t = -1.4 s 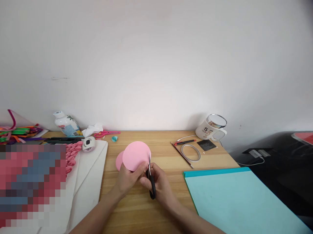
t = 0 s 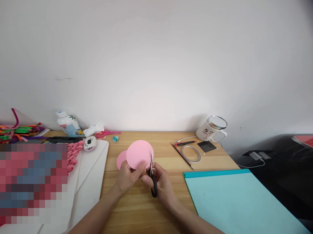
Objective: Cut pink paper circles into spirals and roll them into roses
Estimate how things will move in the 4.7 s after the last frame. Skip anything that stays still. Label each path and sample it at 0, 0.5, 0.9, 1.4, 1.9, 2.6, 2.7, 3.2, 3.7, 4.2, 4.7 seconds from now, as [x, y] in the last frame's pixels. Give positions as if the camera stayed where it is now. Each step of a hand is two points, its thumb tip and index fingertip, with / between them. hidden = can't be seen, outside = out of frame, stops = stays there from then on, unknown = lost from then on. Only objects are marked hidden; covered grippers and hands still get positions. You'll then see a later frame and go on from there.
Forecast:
pink paper circle: [140, 154] [140, 153] [141, 154] [141, 153] [150, 144] [148, 123] [152, 123] [153, 120] [151, 119] [156, 118] [158, 120]
black-handled scissors: [152, 175] [152, 175] [153, 175] [154, 174] [158, 161] [154, 140] [157, 139] [158, 137] [157, 137] [162, 136] [169, 142]
left hand: [147, 163]/[141, 177] [146, 160]/[138, 178] [147, 163]/[140, 177] [145, 161]/[137, 178] [137, 155]/[137, 170] outside outside unknown
right hand: [142, 180]/[147, 174] [142, 177]/[147, 173] [143, 177]/[146, 170] [144, 176]/[148, 171] [149, 161]/[153, 159] [145, 138]/[149, 137] [149, 137]/[152, 137] [149, 134]/[154, 134] [148, 135]/[152, 134] [153, 134]/[157, 133] [158, 143]/[161, 139]

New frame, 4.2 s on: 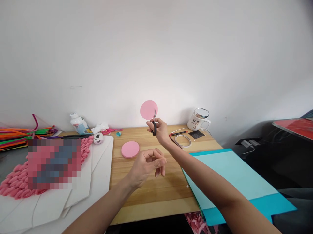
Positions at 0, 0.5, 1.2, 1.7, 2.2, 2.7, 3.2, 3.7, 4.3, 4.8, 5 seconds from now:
pink paper circle: [149, 110] [149, 110] [139, 135] [139, 140] stops
black-handled scissors: [155, 124] [158, 125] [150, 150] stops
left hand: [168, 158]/[160, 164] [185, 185]/[183, 191] [145, 139]/[144, 145] [144, 142]/[144, 147] [144, 144]/[143, 147] [144, 143]/[143, 147] [146, 144]/[145, 149] stops
right hand: [147, 122]/[151, 122] [150, 126]/[153, 125] [141, 153]/[145, 148] [143, 153]/[145, 150] [143, 152]/[145, 152] [143, 152]/[146, 153] [143, 154]/[146, 150] stops

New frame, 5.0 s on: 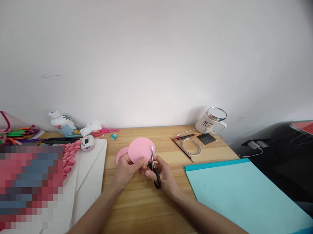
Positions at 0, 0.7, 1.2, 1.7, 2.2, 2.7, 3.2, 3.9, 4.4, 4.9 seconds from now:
right hand: [146, 172]/[149, 165] [144, 172]/[150, 166] [146, 171]/[148, 163] [146, 171]/[150, 166] [146, 172]/[149, 165] [146, 171]/[149, 165] [146, 171]/[150, 166] [146, 170]/[151, 159] stops

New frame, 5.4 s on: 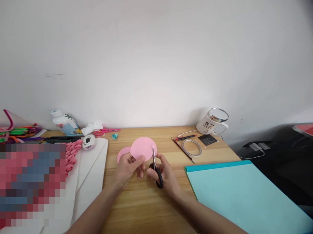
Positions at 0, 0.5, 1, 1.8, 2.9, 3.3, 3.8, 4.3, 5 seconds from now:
left hand: [148, 156]/[144, 165] [148, 159]/[141, 171] [148, 158]/[142, 170] [148, 158]/[143, 166] [147, 157]/[142, 165] [147, 156]/[144, 163] [148, 159]/[141, 168] [147, 157]/[142, 165] [147, 157]/[143, 166]

